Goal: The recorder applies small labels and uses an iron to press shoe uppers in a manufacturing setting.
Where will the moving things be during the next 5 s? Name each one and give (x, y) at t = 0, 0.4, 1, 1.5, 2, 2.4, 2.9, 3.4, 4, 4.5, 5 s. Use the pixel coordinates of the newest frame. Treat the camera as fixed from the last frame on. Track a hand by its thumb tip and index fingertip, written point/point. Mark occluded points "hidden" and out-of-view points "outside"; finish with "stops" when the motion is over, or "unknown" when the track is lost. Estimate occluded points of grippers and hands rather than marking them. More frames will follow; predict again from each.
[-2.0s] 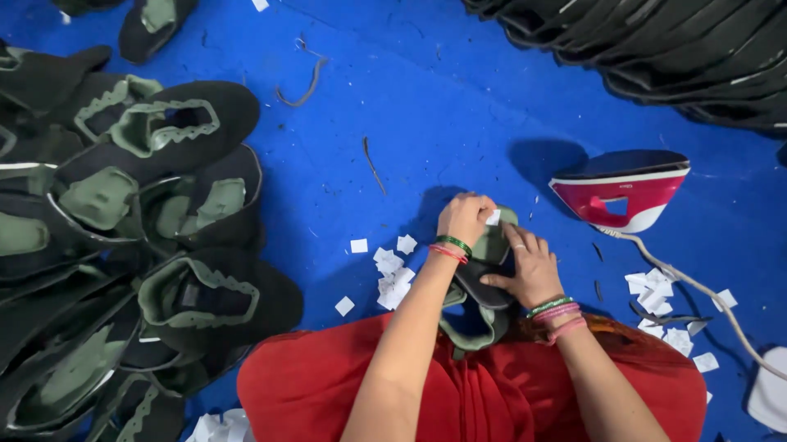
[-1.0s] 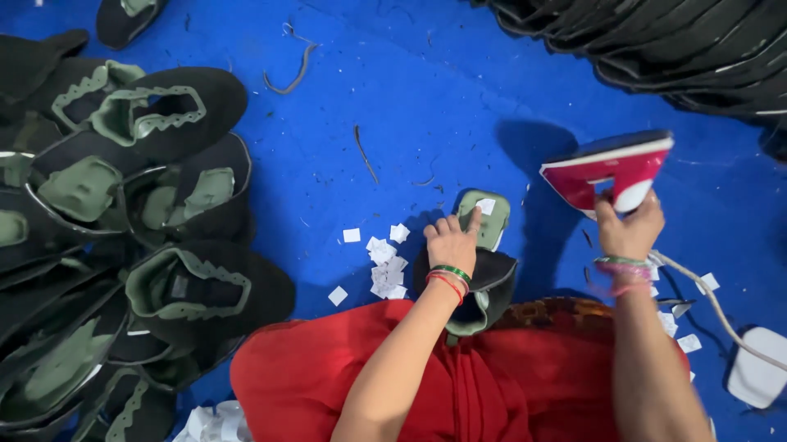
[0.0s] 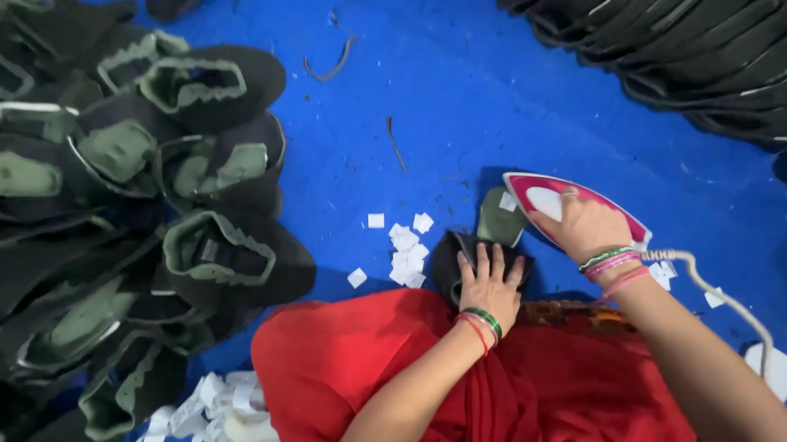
red and white electric iron: (573, 212) (530, 200) (536, 193) (534, 156) (625, 210) (622, 199) (626, 181) stops
black and green shoe upper: (480, 260) (478, 263) (483, 260) (487, 276) hidden hidden hidden hidden hidden hidden hidden
black and green shoe upper: (207, 86) (207, 86) (207, 86) (207, 86) (207, 86) (226, 81) (493, 226) (558, 278) (479, 269) (473, 268) (469, 265)
left hand: (516, 300)/(518, 260) (515, 298)/(518, 262) (521, 300)/(523, 261) (492, 268)/(499, 257) (250, 113)/(193, 67) (240, 128)/(225, 117) (449, 155)/(468, 139) (544, 257)/(528, 251) (504, 257)/(504, 239) (503, 277)/(508, 250) (510, 268)/(503, 227)
right hand: (529, 216)/(571, 192) (504, 206)/(531, 183) (500, 205)/(531, 178) (523, 157)/(567, 148) (620, 238)/(643, 239) (611, 242)/(657, 236) (520, 217)/(500, 204) (624, 257)/(630, 238) (646, 278)/(647, 270) (531, 231)/(531, 229) (518, 225)/(518, 220)

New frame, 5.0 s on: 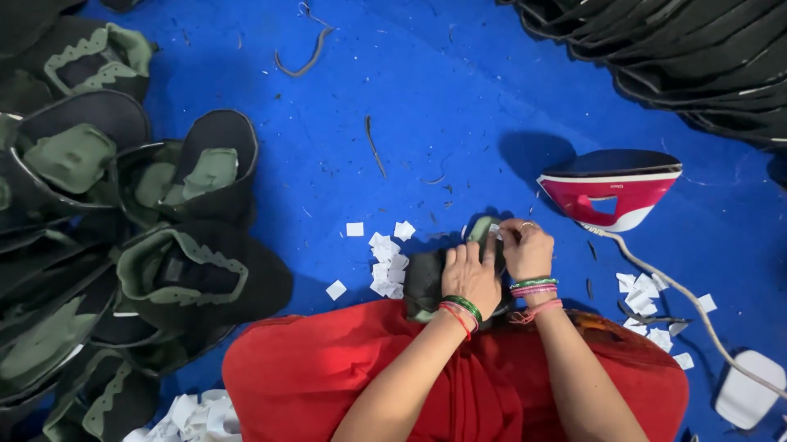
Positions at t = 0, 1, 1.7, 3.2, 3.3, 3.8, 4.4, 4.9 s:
red and white electric iron: (611, 190) (548, 206) (535, 224) (619, 207) (608, 207) stops
black and green shoe upper: (214, 169) (214, 169) (214, 169) (228, 178) (220, 172) (517, 259) (536, 290) (465, 294)
left hand: (496, 275)/(489, 232) (525, 275)/(499, 243) (514, 312)/(505, 264) (259, 213)/(232, 201) (231, 222)/(228, 218) (425, 240)/(461, 251) (527, 268)/(506, 259) (486, 262)/(490, 247)
right hand: (504, 229)/(505, 224) (501, 218)/(537, 190) (501, 237)/(533, 207) (609, 230)/(615, 225) (588, 231)/(602, 226) (530, 296)/(535, 258) (597, 276)/(592, 262) (649, 296)/(648, 276)

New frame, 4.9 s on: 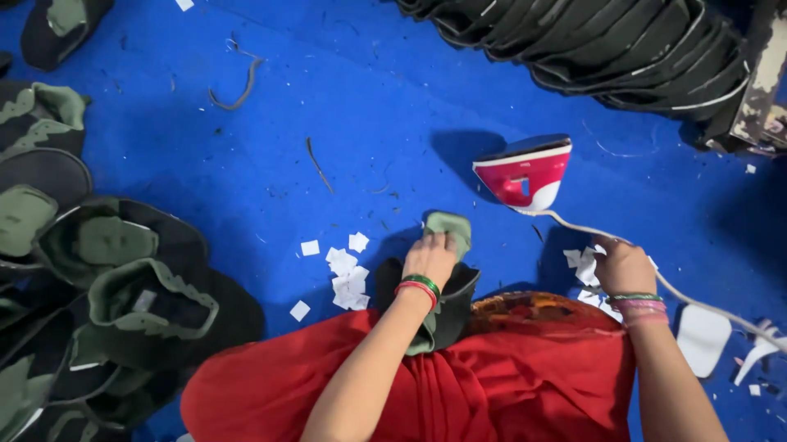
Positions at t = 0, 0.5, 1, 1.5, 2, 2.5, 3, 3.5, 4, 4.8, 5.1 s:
red and white electric iron: (525, 173) (525, 173) (525, 173) (525, 173) (515, 170) (491, 217) (486, 229) (481, 227) (465, 215) (563, 202) (546, 204)
black and green shoe upper: (120, 239) (120, 239) (120, 239) (120, 239) (120, 239) (120, 239) (120, 239) (120, 239) (120, 239) (120, 239) (92, 221)
small white label: hidden (572, 240) (454, 227) (453, 232) (461, 232) hidden hidden hidden hidden hidden hidden
left hand: (446, 249)/(447, 234) (455, 284)/(449, 254) (461, 280)/(451, 253) (466, 278)/(447, 248) (467, 274)/(450, 233) (472, 271)/(453, 237) (481, 307)/(463, 256) (478, 306)/(462, 258) (475, 307)/(459, 259) (214, 206)/(147, 218) (163, 200)/(152, 201)
right hand: (596, 257)/(592, 240) (575, 243)/(581, 233) (458, 225)/(455, 209) (459, 231)/(468, 213) (523, 177)/(555, 157) (463, 234)/(469, 200) (457, 238)/(462, 204) (459, 231)/(462, 196) (441, 215)/(450, 180) (569, 228)/(583, 211) (550, 221)/(558, 214)

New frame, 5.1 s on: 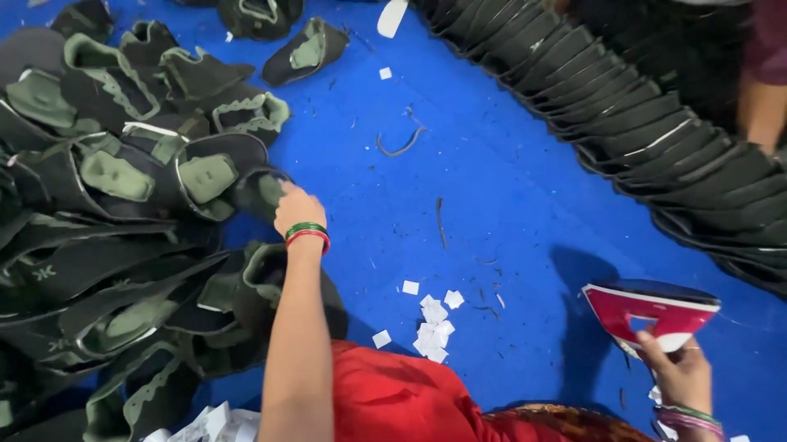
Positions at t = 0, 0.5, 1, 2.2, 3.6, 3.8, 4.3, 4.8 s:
red and white electric iron: (649, 316) (669, 300) (669, 300) (669, 300) (670, 297) (637, 291) (620, 307) (585, 306)
black and green shoe upper: (264, 193) (572, 324) (564, 344) (519, 350) (535, 358) (529, 356) (531, 349) (523, 349)
small white label: hidden hidden hidden (491, 289) (560, 304) (563, 305) (563, 305) hidden
left hand: (301, 195)/(291, 193) (551, 367)/(558, 352) (563, 319)/(550, 314) (479, 282)/(482, 275) (531, 325)/(549, 300) (534, 326)/(547, 302) (564, 403)/(554, 354) (561, 398)/(556, 350)
right hand: (647, 334)/(655, 330) (594, 341)/(563, 328) (573, 361)/(598, 331) (520, 354)/(533, 328) (645, 318)/(665, 322) (622, 300)/(649, 300) (575, 302)/(613, 292) (560, 293)/(589, 282)

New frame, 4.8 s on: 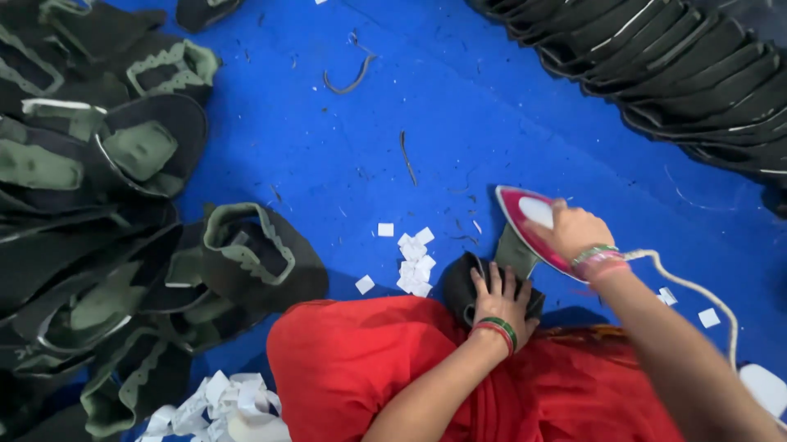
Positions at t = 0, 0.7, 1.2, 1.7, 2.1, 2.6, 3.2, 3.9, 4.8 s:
red and white electric iron: (547, 231) (543, 228) (577, 170) (643, 256) (625, 208) stops
black and green shoe upper: (261, 253) (261, 253) (261, 253) (268, 268) (351, 218) (520, 248) (550, 285) (496, 290) (489, 282)
left hand: (534, 323)/(527, 279) (540, 322)/(533, 276) (509, 244)/(498, 237) (236, 234)/(209, 207) (315, 204)/(299, 166) (508, 206)/(470, 181) (556, 248)/(528, 261) (517, 281)/(514, 245) (515, 280)/(513, 258)
right hand: (527, 222)/(557, 207) (515, 229)/(546, 210) (573, 171)/(607, 172) (630, 275)/(639, 274) (522, 298)/(578, 258) (519, 290)/(548, 249) (599, 285)/(600, 267) (621, 290)/(640, 289) (529, 240)/(531, 237)

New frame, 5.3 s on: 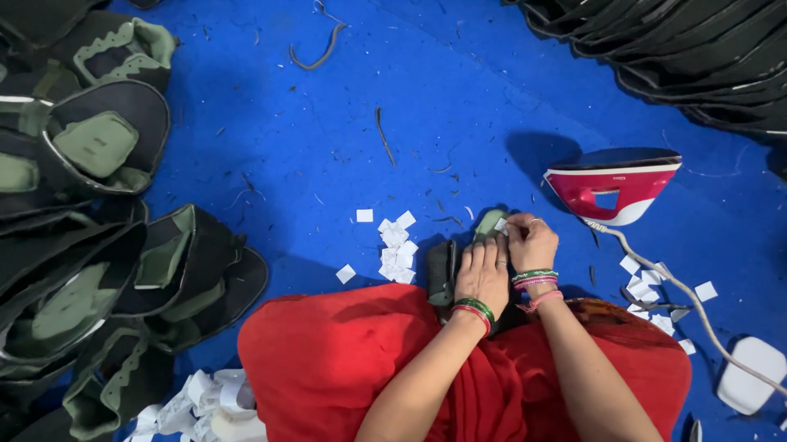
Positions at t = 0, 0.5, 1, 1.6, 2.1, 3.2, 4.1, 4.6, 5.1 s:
red and white electric iron: (612, 187) (612, 187) (557, 213) (557, 220) (556, 232) (616, 188) (623, 210) stops
black and green shoe upper: (473, 273) (477, 274) (482, 276) (478, 269) (476, 274) outside hidden hidden hidden
black and green shoe upper: (176, 258) (176, 258) (176, 258) (176, 258) (176, 258) (176, 258) (414, 215) (510, 255) (485, 281)
left hand: (501, 267)/(497, 234) (505, 269)/(499, 226) (513, 270)/(508, 224) (522, 310)/(506, 264) (523, 311)/(508, 262) (339, 47)/outside (389, 196)/(391, 165) (518, 262)/(499, 241) (421, 215)/(416, 211)
right hand: (511, 224)/(512, 219) (584, 235)/(606, 235) (543, 218)/(578, 195) (517, 229)/(552, 205) (519, 251)/(544, 219) (616, 198)/(635, 203) (485, 291)/(552, 235) (566, 252)/(536, 239) (481, 312)/(467, 275)

